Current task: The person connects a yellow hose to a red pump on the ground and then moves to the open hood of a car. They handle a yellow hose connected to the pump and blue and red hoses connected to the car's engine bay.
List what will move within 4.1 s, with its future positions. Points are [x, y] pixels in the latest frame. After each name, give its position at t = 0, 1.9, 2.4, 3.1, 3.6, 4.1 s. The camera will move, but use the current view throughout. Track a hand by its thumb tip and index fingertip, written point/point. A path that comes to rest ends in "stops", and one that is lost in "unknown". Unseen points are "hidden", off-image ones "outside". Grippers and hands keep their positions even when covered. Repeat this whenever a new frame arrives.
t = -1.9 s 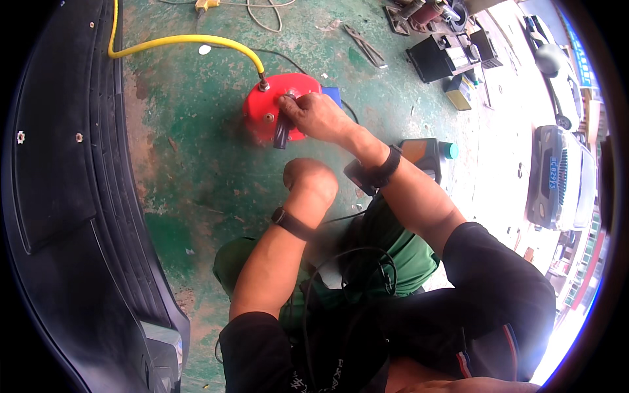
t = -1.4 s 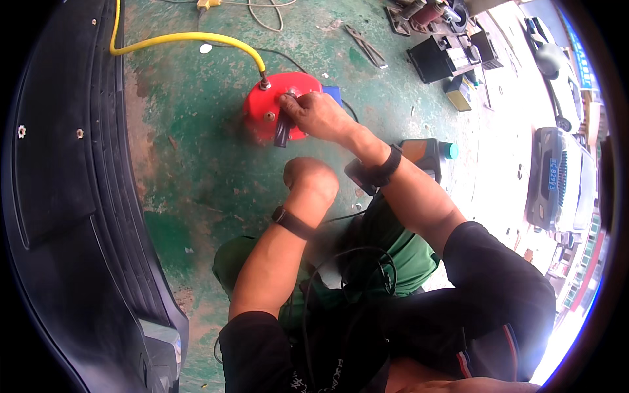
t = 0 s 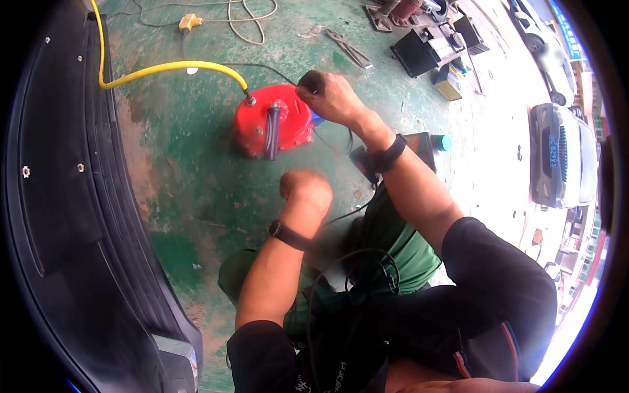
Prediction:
red pump with blue switch box: [273, 120] [273, 120] [272, 124] [260, 134] stops
left hand: [312, 196]/[311, 198] [267, 146]/[242, 165] [264, 152]/[252, 143] [232, 143]/[214, 143] [228, 137]/[218, 139] [232, 128]/[218, 135]
right hand: [298, 89]/[306, 91] [304, 84]/[307, 89] [305, 109]/[307, 112] [287, 169]/[292, 156] [277, 169]/[285, 155] [269, 175]/[277, 160]

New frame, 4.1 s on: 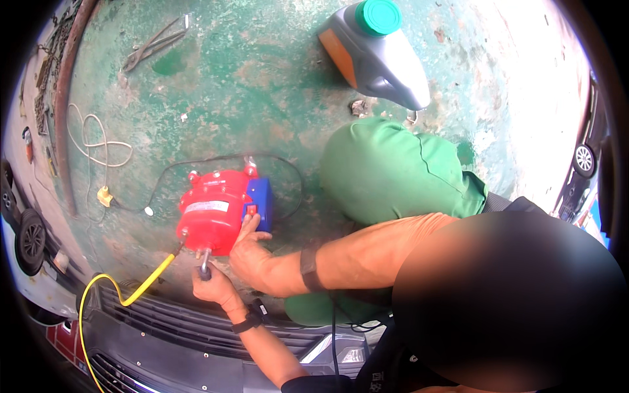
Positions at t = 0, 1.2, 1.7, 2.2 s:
red pump with blue switch box: [217, 210] [219, 217] [219, 217] [217, 223]
left hand: [204, 258]/[206, 269] [191, 264]/[196, 282] [191, 264]/[197, 283] [194, 271]/[200, 285]
right hand: [253, 256]/[246, 231] [247, 275]/[246, 253] stops

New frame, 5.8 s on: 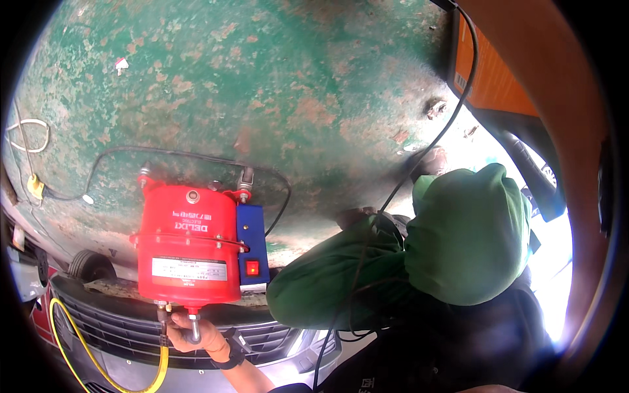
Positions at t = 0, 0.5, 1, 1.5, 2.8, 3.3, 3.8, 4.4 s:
red pump with blue switch box: [192, 244] [192, 241] [191, 239] [190, 243] [210, 307] [208, 295] [203, 296] [186, 290]
left hand: [172, 314]/[172, 310] [172, 313]/[179, 313] [171, 311]/[176, 308] [180, 300]/[169, 304] unknown

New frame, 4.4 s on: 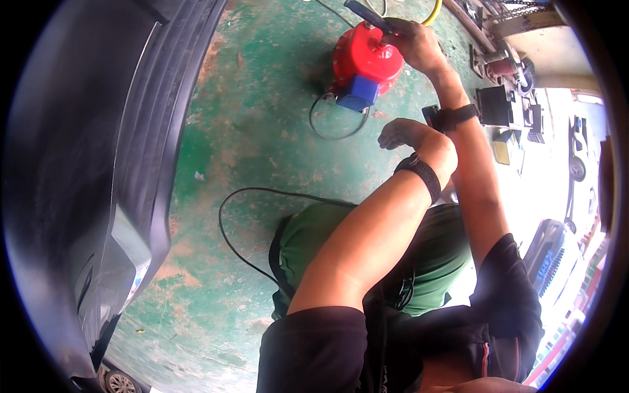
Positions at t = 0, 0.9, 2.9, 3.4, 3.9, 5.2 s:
red pump with blue switch box: [367, 61] [371, 62] [399, 74] [389, 71] [390, 64] [399, 63]
right hand: [387, 37]/[382, 23] [385, 37]/[383, 25] [374, 30]/[384, 35] [401, 13]/[397, 16] [433, 19]/[430, 22] [398, 88]/[392, 84]

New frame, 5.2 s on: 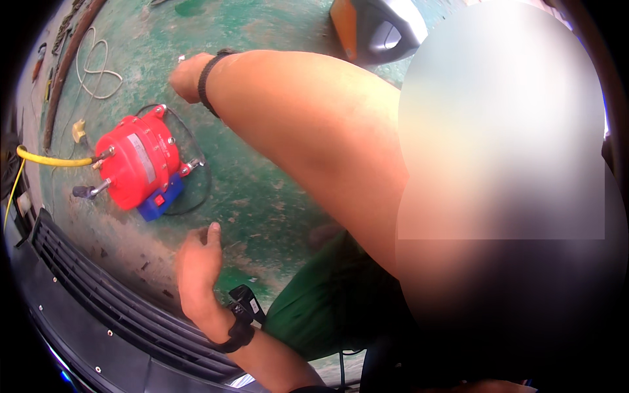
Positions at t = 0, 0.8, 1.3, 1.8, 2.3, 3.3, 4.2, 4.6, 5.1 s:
yellow hose: [39, 159] [39, 159] [39, 159] [39, 159] [39, 159] [39, 159] [39, 159] [39, 159] [77, 147]
left hand: [214, 212]/[204, 220] [237, 197]/[220, 209] [237, 202]/[220, 210] [237, 202]/[220, 209] [235, 201]/[219, 209] [238, 198]/[220, 211] [244, 196]/[253, 201] [249, 192]/[257, 196] [249, 190]/[253, 191]

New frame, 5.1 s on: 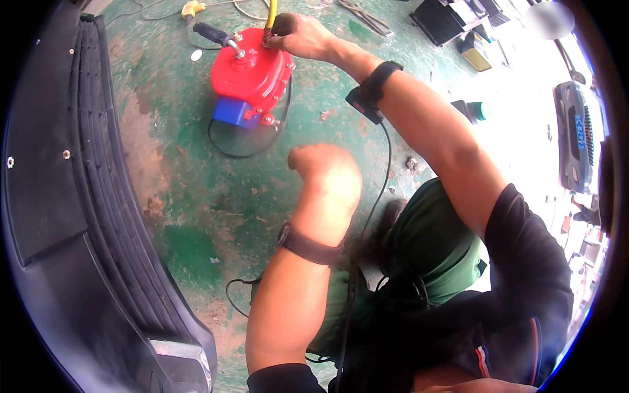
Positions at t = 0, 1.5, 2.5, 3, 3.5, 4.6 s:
yellow hose: [271, 12] [273, 4] [271, 11] [271, 12] [272, 7] outside
left hand: [323, 175]/[327, 177] [330, 178]/[333, 173] [333, 174]/[333, 164] [333, 172]/[333, 163] [326, 173]/[321, 180] [331, 173]/[308, 181]
right hand: [267, 42]/[273, 31] [261, 28]/[271, 32] [260, 28]/[273, 31] [260, 28]/[269, 31] [258, 32]/[267, 28] [250, 30]/[247, 24]

